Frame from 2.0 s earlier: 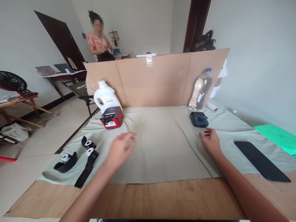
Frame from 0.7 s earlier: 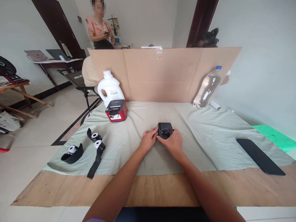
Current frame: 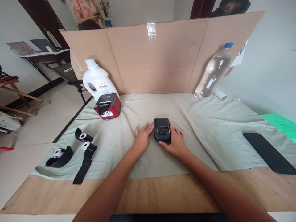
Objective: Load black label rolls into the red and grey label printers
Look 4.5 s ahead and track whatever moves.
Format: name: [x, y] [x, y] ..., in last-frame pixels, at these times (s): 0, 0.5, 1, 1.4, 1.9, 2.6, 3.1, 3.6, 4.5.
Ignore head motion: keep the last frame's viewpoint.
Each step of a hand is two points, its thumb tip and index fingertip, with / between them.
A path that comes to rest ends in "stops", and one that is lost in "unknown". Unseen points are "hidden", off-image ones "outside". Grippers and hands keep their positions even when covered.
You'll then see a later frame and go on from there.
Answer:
thin black label roll: hidden hidden hidden [163, 125] [163, 125] [163, 124] [158, 123] [100, 119] [102, 128]
left hand: [147, 135]/[156, 125] [147, 136]/[156, 126] [156, 132]/[155, 125] [158, 134]/[156, 125] stops
right hand: [160, 141]/[169, 122] [161, 141]/[169, 122] [167, 138]/[168, 122] [172, 123]/[168, 115] [166, 118]/[162, 118] [164, 123]/[162, 119] [162, 120]/[160, 118] [103, 123]/[106, 119] [94, 148]/[80, 151]

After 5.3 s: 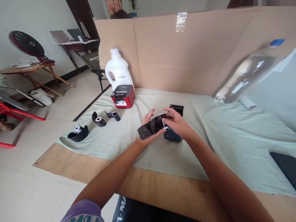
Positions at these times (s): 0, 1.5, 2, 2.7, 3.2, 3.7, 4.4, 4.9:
grey label printer: [174, 126] [175, 126] [175, 129] [172, 129] [191, 114] [228, 116] stops
black label roll with long tail: [158, 124] [174, 129] [176, 133] [175, 137] hidden hidden hidden hidden
left hand: [165, 128]/[158, 115] [171, 137]/[177, 135] [171, 138]/[176, 136] [170, 141]/[171, 124] [190, 125]/[193, 111] [231, 126]/[229, 113] [121, 88]/[116, 83] [114, 94]/[117, 96]
right hand: [162, 119]/[161, 111] [179, 111]/[178, 107] [180, 123]/[173, 122] [174, 125]/[176, 121] [203, 108]/[196, 110] [248, 112]/[236, 118] [186, 108]/[185, 101] [122, 104]/[130, 91]

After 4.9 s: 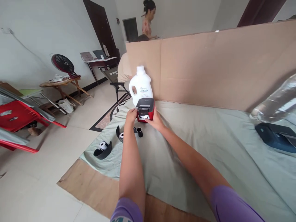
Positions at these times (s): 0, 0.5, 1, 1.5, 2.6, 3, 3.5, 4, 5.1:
red label printer: [145, 110] [178, 106] [211, 142] [209, 144] [206, 144] [208, 145] [206, 141] stops
black label roll with white core: hidden hidden hidden hidden hidden hidden [213, 152] [210, 144] [185, 141]
left hand: [138, 108]/[140, 110] [169, 104]/[171, 106] [203, 150]/[195, 132] [200, 152]/[194, 136] [193, 142]/[193, 143] [193, 143]/[195, 145] [198, 150]/[199, 142] [196, 149]/[197, 139] [173, 135]/[172, 138]
right hand: [145, 119]/[153, 105] [174, 118]/[185, 102] [212, 159]/[225, 138] unknown

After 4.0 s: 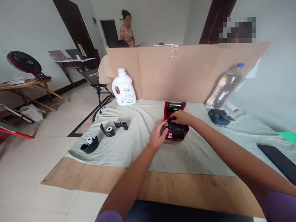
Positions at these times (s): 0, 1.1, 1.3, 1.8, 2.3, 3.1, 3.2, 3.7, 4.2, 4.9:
thin black label roll: [123, 125] [123, 125] [123, 125] [123, 125] [123, 125] [123, 125] [123, 125] [123, 125] [150, 118] [172, 120]
black label roll with white core: [176, 123] [154, 119] [153, 118] [152, 118] [137, 120] [122, 133] [122, 134] [123, 137] stops
left hand: [167, 128]/[168, 122] [150, 120]/[149, 123] [152, 120]/[151, 119] [153, 120]/[148, 114] [140, 122]/[135, 118] [126, 135]/[121, 132] [126, 135]/[121, 131] [122, 126]/[123, 120] [152, 112]/[147, 113] [165, 120]/[165, 119]
right hand: [173, 120]/[171, 121] [156, 115]/[155, 110] [154, 116]/[154, 114] [155, 119]/[149, 116] [154, 118]/[149, 116] [137, 146]/[133, 146] [137, 146]/[133, 145] [137, 146]/[134, 145] [158, 112]/[154, 109] [178, 120]/[173, 118]

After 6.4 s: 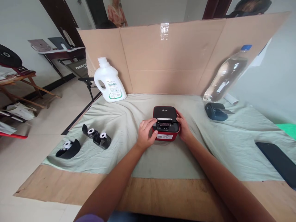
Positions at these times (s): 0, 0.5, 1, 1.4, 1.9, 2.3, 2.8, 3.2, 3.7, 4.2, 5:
left hand: [156, 130]/[158, 121] [154, 129]/[155, 119] [154, 125]/[154, 122] [153, 126]/[155, 123] [154, 126]/[157, 119] [154, 125]/[157, 119] [155, 125]/[158, 122] [154, 116]/[154, 109] [156, 119]/[155, 108] [156, 120]/[155, 109] [156, 113]/[157, 109]

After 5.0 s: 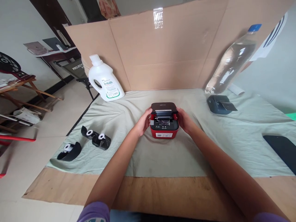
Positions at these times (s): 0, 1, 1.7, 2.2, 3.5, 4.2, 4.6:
grey label printer: [220, 105] [220, 105] [220, 105] [220, 105] [171, 114] [167, 120] [167, 120]
red label printer: [164, 121] [165, 121] [130, 110] [113, 104] stops
left hand: [153, 111]/[155, 106] [154, 125]/[152, 114] unknown
right hand: [175, 109]/[168, 107] [166, 135]/[170, 119] unknown

